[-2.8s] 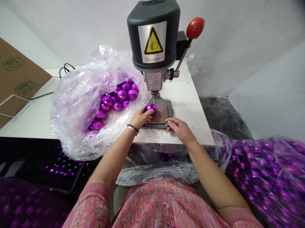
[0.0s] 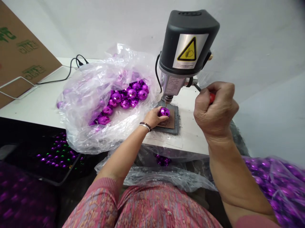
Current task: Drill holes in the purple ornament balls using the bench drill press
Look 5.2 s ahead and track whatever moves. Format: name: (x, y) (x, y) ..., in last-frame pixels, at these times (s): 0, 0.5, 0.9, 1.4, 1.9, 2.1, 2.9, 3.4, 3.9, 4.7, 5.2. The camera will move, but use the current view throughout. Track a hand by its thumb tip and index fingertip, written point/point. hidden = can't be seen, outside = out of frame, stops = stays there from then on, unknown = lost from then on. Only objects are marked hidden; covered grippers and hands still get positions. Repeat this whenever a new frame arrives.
drill press lever with red knob: (211, 98) (208, 104) (204, 109) (231, 63) (227, 67) (227, 67) (227, 48) (221, 39) (221, 38) (229, 44) (212, 94)
shiny purple ornament ball: (164, 113) (164, 113) (164, 113) (156, 147) hidden hidden hidden hidden hidden hidden hidden
shiny purple ornament ball: (142, 95) (142, 95) (142, 95) (142, 95) (144, 93) (146, 94) (157, 113) (159, 112) (162, 112) stops
left hand: (168, 118)/(165, 111) (168, 118)/(165, 112) (167, 118)/(166, 111) (153, 155)/(162, 139) (145, 98)/(143, 90) (148, 99)/(144, 89) (160, 114)/(156, 109) (163, 114)/(160, 109) (165, 116)/(163, 111) (168, 118)/(165, 107) (168, 119)/(165, 112)
right hand: (204, 90)/(203, 89) (201, 97)/(201, 93) (198, 101)/(199, 97) (231, 46)/(218, 52) (227, 47)/(216, 56) (228, 45)/(214, 57) (226, 34)/(228, 48) (225, 27)/(227, 37) (225, 27)/(226, 36) (230, 27)/(234, 42) (206, 85)/(206, 91)

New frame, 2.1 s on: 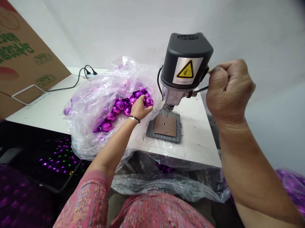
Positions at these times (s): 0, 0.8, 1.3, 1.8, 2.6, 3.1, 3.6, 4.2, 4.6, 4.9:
drill press lever with red knob: (225, 80) (229, 66) (224, 57) (224, 57) (229, 63) (213, 107) (207, 114) (202, 120) (223, 85) (225, 82)
shiny purple ornament ball: (148, 103) (159, 120) (161, 120) (164, 120) (166, 120) (166, 120) (166, 120) (166, 120) (165, 121) (153, 162)
left hand: (150, 107)/(147, 97) (162, 122)/(158, 117) (164, 122)/(161, 117) (167, 124)/(165, 119) (169, 126)/(166, 115) (169, 127)/(167, 120) (169, 126)/(167, 118) (169, 127)/(167, 119) (168, 128)/(166, 118) (150, 152)/(158, 136)
right hand: (222, 65)/(212, 73) (221, 55)/(224, 66) (220, 47)/(222, 56) (220, 47)/(221, 55) (224, 48)/(229, 61) (205, 99)/(205, 103) (199, 109)/(199, 109) (197, 114)/(197, 113) (218, 74)/(214, 85) (221, 67)/(216, 81)

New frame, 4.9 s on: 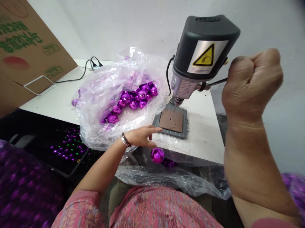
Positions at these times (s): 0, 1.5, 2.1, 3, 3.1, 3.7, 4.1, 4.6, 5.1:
drill press lever with red knob: (248, 72) (251, 43) (252, 41) (223, 106) (221, 108) (218, 111) (234, 97) (246, 76) (247, 76)
shiny purple ornament ball: (142, 95) (166, 114) (171, 114) (172, 115) (173, 115) (173, 115) (173, 115) (155, 158) hidden
left hand: (155, 145)/(164, 131) (170, 116)/(168, 113) (174, 121)/(172, 109) (175, 122)/(173, 110) (175, 121)/(173, 109) (175, 122)/(174, 111) (175, 121)/(173, 110) (152, 132)/(157, 123) (140, 108)/(135, 99)
right hand: (245, 54)/(236, 71) (248, 30)/(249, 43) (249, 29)/(256, 38) (212, 98)/(210, 100) (212, 101)/(211, 102) (210, 107)/(210, 106) (225, 88)/(221, 93) (242, 59)/(233, 72) (243, 60)/(233, 74)

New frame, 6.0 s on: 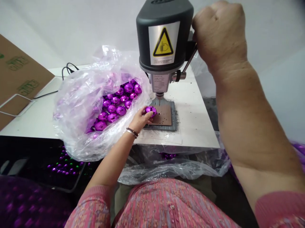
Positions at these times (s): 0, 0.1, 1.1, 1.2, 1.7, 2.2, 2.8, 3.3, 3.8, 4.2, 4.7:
drill press lever with red knob: (213, 24) (213, 24) (216, 38) (212, 59) (198, 95) (195, 100) (213, 50) (215, 39) (216, 38) (216, 34) (214, 31)
shiny purple ornament ball: (151, 112) (152, 111) (160, 111) (159, 111) (160, 111) (160, 111) (159, 111) (148, 162) hidden hidden hidden
shiny purple ornament ball: (121, 110) (121, 110) (121, 110) (121, 110) (121, 110) (121, 110) (121, 110) (121, 110) (123, 108) (143, 113) (154, 111)
left hand: (153, 112)/(149, 106) (155, 112)/(153, 107) (163, 116)/(158, 104) (163, 116)/(157, 104) (163, 116)/(159, 105) (163, 117)/(159, 105) (163, 116)/(159, 105) (140, 135)/(145, 123) (126, 111)/(122, 107) (143, 113)/(142, 109) (158, 113)/(154, 106)
right hand: (202, 11)/(208, 28) (202, 10)/(206, 28) (205, 22)/(216, 36) (199, 46)/(209, 58) (186, 90)/(187, 91) (187, 95)/(188, 94) (202, 40)/(203, 56) (207, 25)/(211, 39) (205, 27)/(210, 37) (205, 23)/(211, 36) (203, 19)/(214, 31)

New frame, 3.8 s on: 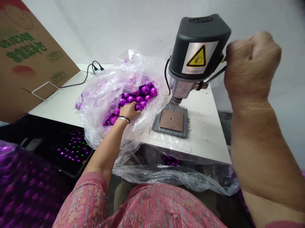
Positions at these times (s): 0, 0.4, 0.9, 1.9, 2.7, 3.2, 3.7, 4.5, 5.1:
drill press lever with red knob: (247, 54) (247, 51) (247, 49) (236, 84) (220, 106) (212, 114) (245, 69) (242, 71) (241, 71)
shiny purple ornament ball: (138, 107) (158, 115) (166, 114) (172, 115) (173, 115) (172, 116) (165, 137) hidden hidden
shiny purple ornament ball: (143, 105) (143, 105) (143, 105) (143, 105) (143, 105) (143, 105) (143, 105) (141, 102) (165, 118)
left hand: (140, 111)/(137, 106) (159, 115)/(156, 110) (171, 117)/(167, 109) (175, 122)/(170, 109) (175, 122)/(171, 109) (175, 122)/(172, 110) (164, 147)/(169, 128) (146, 106)/(141, 98) (169, 122)/(162, 115)
right hand: (237, 43)/(242, 54) (237, 40)/(243, 52) (236, 37)/(248, 49) (225, 73)/(233, 81) (209, 101)/(210, 101) (207, 106)/(207, 108) (235, 58)/(242, 70) (232, 62)/(231, 73) (229, 60)/(237, 71)

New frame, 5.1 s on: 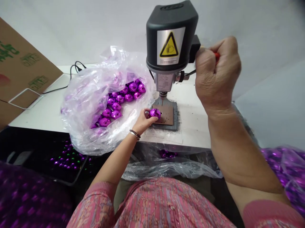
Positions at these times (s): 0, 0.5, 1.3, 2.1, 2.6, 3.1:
drill press lever with red knob: (214, 58) (216, 27) (217, 27) (199, 96) (197, 100) (213, 69)
shiny purple ornament ball: (155, 114) (156, 110) (162, 110) stops
left hand: (158, 118)/(151, 112) (159, 112)/(151, 109) (164, 116)/(160, 104) stops
right hand: (202, 48)/(210, 58) (210, 17)/(214, 31) (211, 15)/(216, 28) (189, 91)/(190, 91) (190, 95)/(190, 94) (203, 60)/(202, 70)

